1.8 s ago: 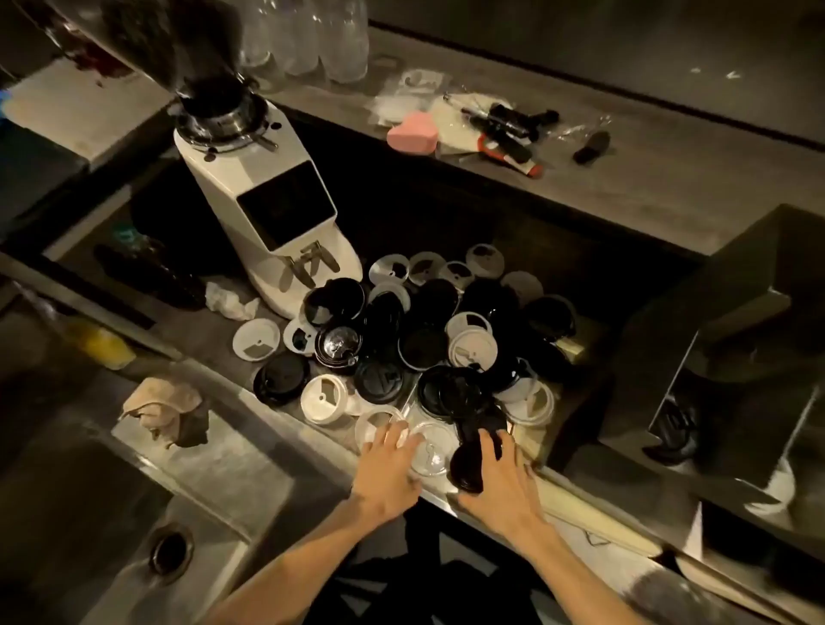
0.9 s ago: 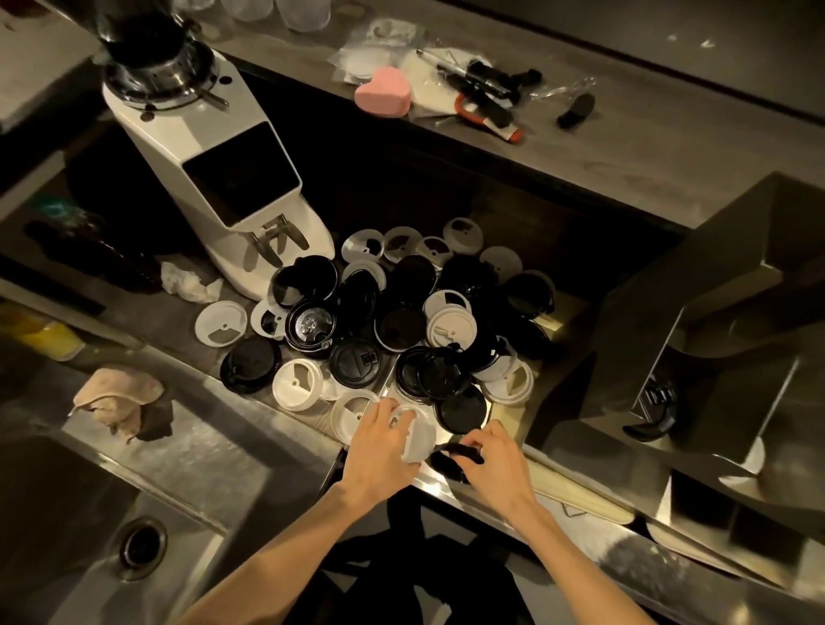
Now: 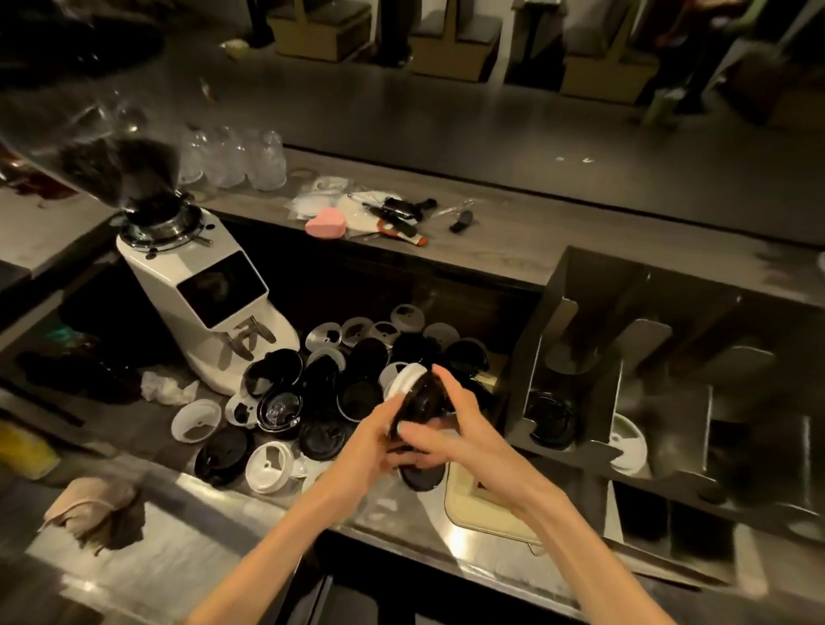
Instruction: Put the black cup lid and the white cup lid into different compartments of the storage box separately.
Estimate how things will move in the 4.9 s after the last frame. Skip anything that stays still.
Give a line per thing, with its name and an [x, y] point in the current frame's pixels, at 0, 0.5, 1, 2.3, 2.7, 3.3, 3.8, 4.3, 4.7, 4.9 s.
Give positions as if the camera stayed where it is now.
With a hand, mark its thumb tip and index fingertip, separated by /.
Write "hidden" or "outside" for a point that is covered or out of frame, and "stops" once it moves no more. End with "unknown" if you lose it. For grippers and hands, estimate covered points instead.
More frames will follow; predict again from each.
black cup lid: [423, 402] [515, 367] [660, 377] [697, 461] [680, 462] stops
white cup lid: [404, 385] [513, 362] [662, 330] [693, 414] [682, 416] [673, 421] [669, 418] [667, 415] [658, 412] [658, 413]
left hand: [411, 394]/[432, 399] [481, 328]/[535, 342] [636, 336]/[668, 345] [667, 375]/[660, 385] [662, 380]/[647, 388] [648, 384]/[643, 395] [646, 382]/[643, 392] [643, 379]/[643, 390] [635, 379]/[635, 390] [633, 380]/[635, 390]
right hand: [398, 431]/[424, 364] [492, 428]/[529, 305] [648, 431]/[702, 325] [718, 474]/[699, 415] [719, 466]/[692, 439] [726, 481]/[700, 432] [718, 473]/[687, 432] [701, 479]/[702, 448] [714, 474]/[698, 439] [713, 474]/[699, 453]

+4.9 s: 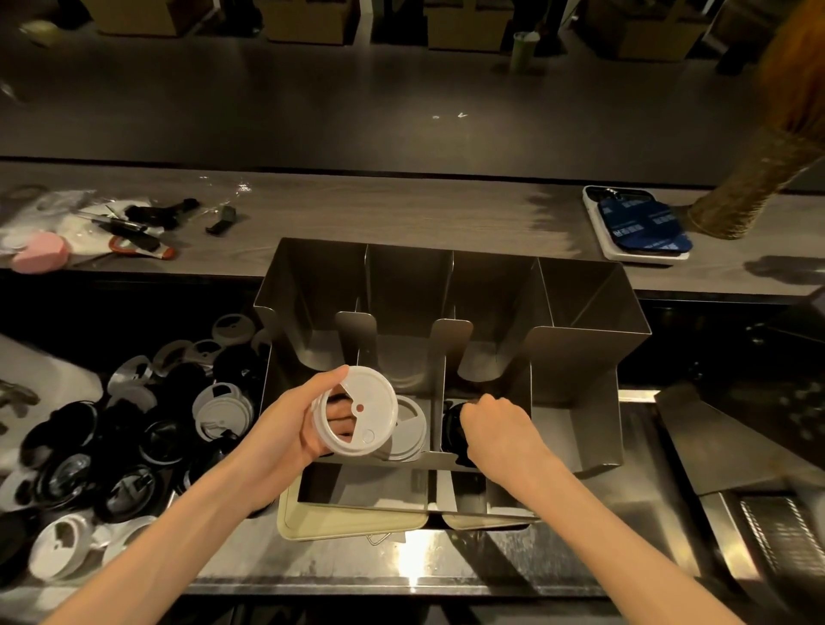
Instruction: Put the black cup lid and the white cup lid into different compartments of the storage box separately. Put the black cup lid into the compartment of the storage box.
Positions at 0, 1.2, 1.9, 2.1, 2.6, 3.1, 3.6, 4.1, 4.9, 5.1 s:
black cup lid: [456, 429] hidden hidden hidden hidden hidden [471, 440] stops
white cup lid: [356, 410] [318, 390] [385, 425] [378, 423] [372, 419] [380, 424] [389, 430] stops
white cup lid: hidden hidden [124, 551] [124, 551] [124, 551] [124, 551] [124, 551] [124, 551] [133, 534] [122, 533]
black cup lid: hidden hidden hidden hidden hidden hidden hidden [158, 470] [212, 467] [207, 471]
left hand: [343, 376]/[364, 381] [301, 398]/[315, 373] [288, 382]/[306, 373] [295, 402]/[312, 391] [274, 418]/[290, 404] [279, 416]/[295, 403] [169, 356]/[188, 346] [103, 507]/[110, 495] [138, 576]/[143, 542] [118, 557]/[122, 548]
right hand: [471, 437]/[466, 417] [277, 455]/[317, 324] [367, 459]/[368, 346] [373, 450]/[361, 373] [389, 455]/[363, 380] [392, 438]/[381, 414] [236, 388]/[243, 334] [155, 486]/[170, 432] [215, 496]/[213, 461] [214, 496]/[212, 462]

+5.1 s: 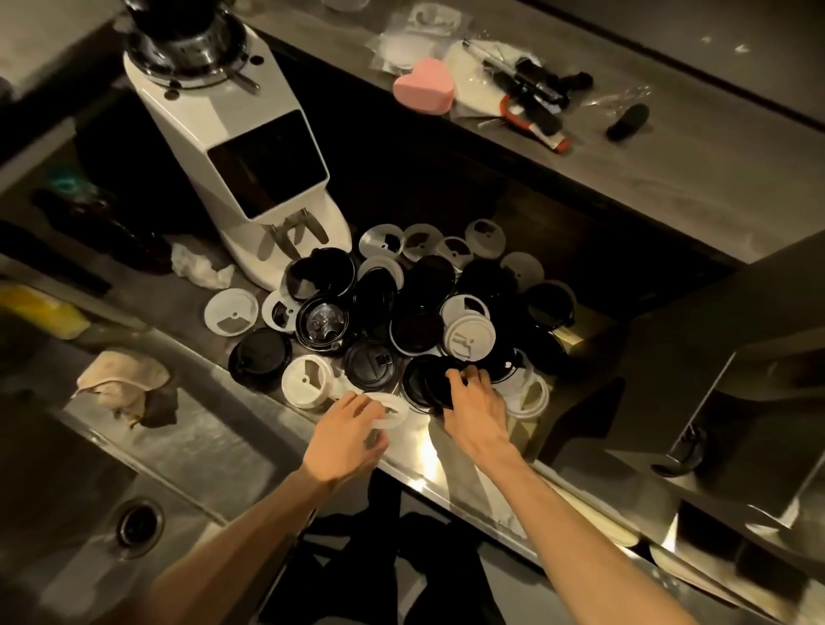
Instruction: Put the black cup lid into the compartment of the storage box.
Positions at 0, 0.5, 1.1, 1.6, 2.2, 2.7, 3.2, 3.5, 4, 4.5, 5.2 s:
white cup lid: [383, 411] [389, 376] [387, 357] [417, 336] hidden hidden hidden hidden hidden hidden hidden
black cup lid: [447, 383] [450, 383] [470, 352] [496, 314] [540, 345] [710, 380] outside outside outside outside outside
black cup lid: [428, 383] [432, 385] [464, 361] [489, 319] [528, 343] [664, 370] [795, 342] outside outside outside outside
black cup lid: hidden hidden [444, 374] [476, 317] [501, 332] [585, 350] [624, 448] [650, 512] outside stops
left hand: [379, 433]/[377, 423] [379, 409]/[378, 399] [389, 370]/[379, 376] [417, 337]/[403, 341] [516, 283]/[556, 315] [658, 302]/[696, 327] outside/[793, 302] outside outside outside outside
right hand: [450, 411]/[453, 376] [431, 427]/[448, 395] [457, 386]/[463, 377] [506, 324]/[509, 320] [594, 306]/[561, 309] [812, 291]/[733, 284] outside outside outside outside outside

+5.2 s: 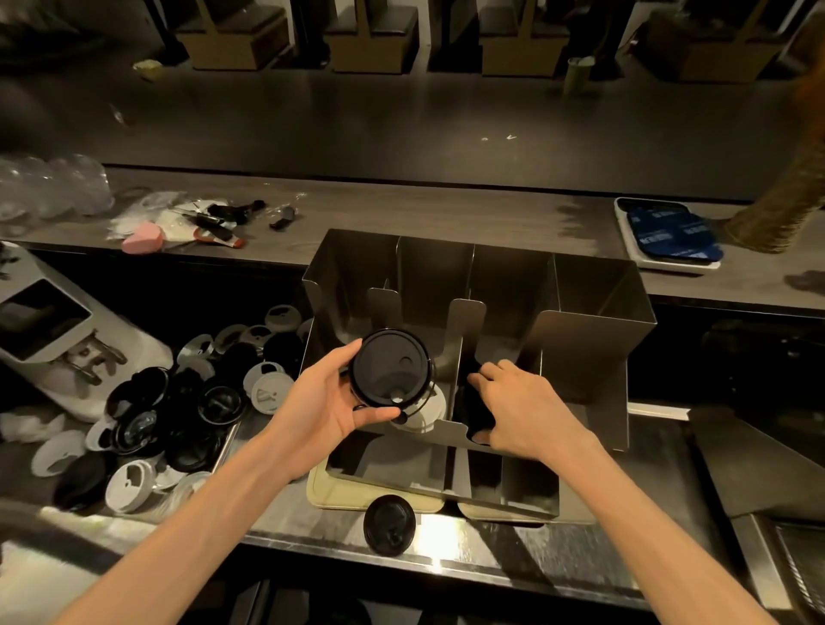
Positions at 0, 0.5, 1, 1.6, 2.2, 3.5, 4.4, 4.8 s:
white cup lid: hidden hidden hidden hidden hidden [454, 359] [403, 363] [403, 368]
black cup lid: [480, 407] [475, 408] [473, 407] [476, 409] [495, 413] hidden hidden hidden
black cup lid: [391, 370] [378, 375] [386, 381] [393, 383] [417, 377] [494, 396] [479, 395] [473, 402]
left hand: [361, 347]/[387, 344] [351, 351]/[377, 349] [359, 357]/[384, 355] [366, 361]/[389, 360] [392, 352]/[410, 355] [462, 345]/[489, 346] [381, 335]/[404, 337] [378, 346]/[399, 343]
right hand: [468, 426]/[464, 366] [474, 412]/[492, 376] [475, 426]/[497, 414] [485, 421]/[501, 413] [516, 349]/[516, 313] [471, 435]/[480, 337] [468, 413]/[490, 353] [468, 423]/[486, 389]

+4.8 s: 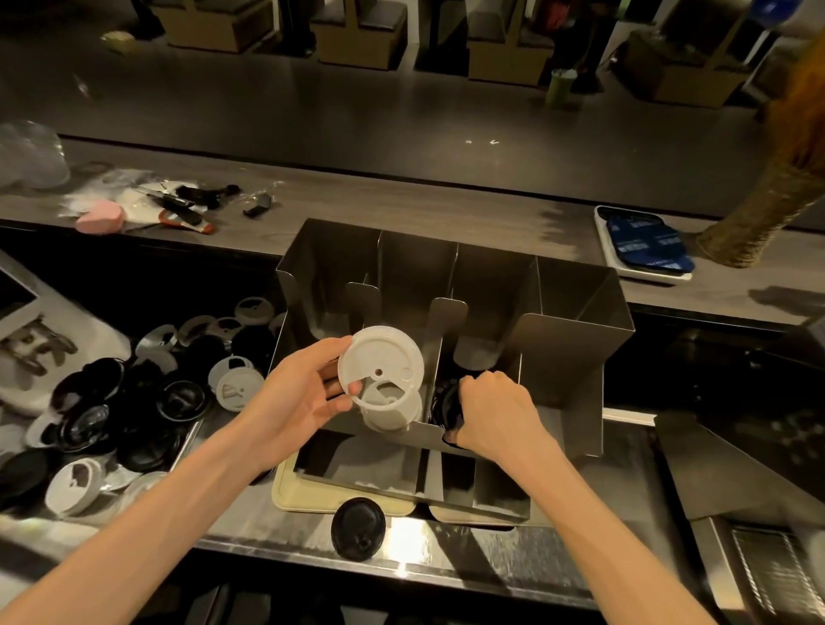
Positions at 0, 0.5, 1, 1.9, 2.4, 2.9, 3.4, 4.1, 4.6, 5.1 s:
white cup lid: [380, 367] [374, 362] [366, 371] [360, 379] [357, 386] [370, 349] [392, 382] [374, 397] [368, 394] [377, 398]
black cup lid: [450, 405] [450, 409] [449, 411] [449, 411] [464, 417] stops
left hand: [355, 343]/[377, 341] [347, 340]/[366, 336] [339, 349]/[357, 344] [335, 358]/[352, 354] [328, 366]/[344, 354] [349, 358]/[367, 345] [325, 327]/[336, 313] [282, 349]/[295, 337] [289, 372]/[302, 361] [286, 363]/[301, 356]
right hand: [444, 426]/[464, 391] [450, 433]/[461, 400] [456, 432]/[451, 382] [453, 427]/[458, 396] [437, 369]/[447, 339] [333, 378]/[394, 285] [367, 409]/[392, 332] [379, 429]/[385, 377] [381, 418]/[387, 390] [318, 363]/[326, 323]

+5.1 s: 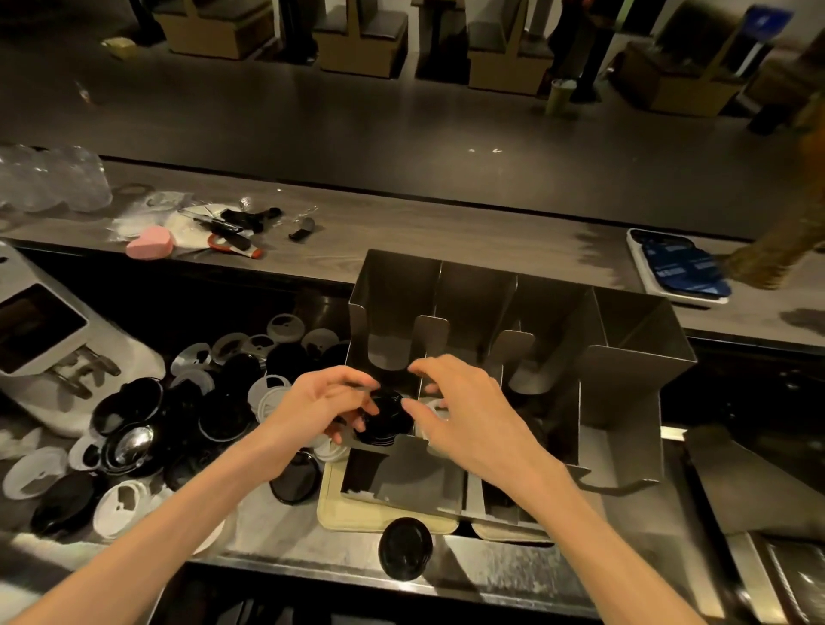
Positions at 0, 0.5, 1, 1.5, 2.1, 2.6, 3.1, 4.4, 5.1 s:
black cup lid: [405, 548] [397, 549] [403, 562] [372, 555] [356, 527] [316, 432] [357, 376] [374, 414] [370, 418]
black cup lid: [295, 477] [295, 477] [295, 477] [298, 474] [266, 477] [235, 406] [289, 384] [265, 377] [285, 377]
left hand: [362, 395]/[375, 388] [322, 528]/[326, 529] [309, 550]/[312, 548] [312, 502]/[293, 450] [285, 502]/[260, 461] [258, 412]/[249, 387] [303, 365]/[324, 329] [270, 344]/[278, 327] [279, 359]/[290, 329]
right hand: [401, 398]/[402, 357] [384, 556]/[393, 520] [382, 582]/[411, 532] [334, 557]/[369, 519] [307, 538]/[342, 499] [243, 468]/[310, 417] [289, 401]/[359, 333] [359, 425]/[372, 367] [369, 428]/[365, 392]

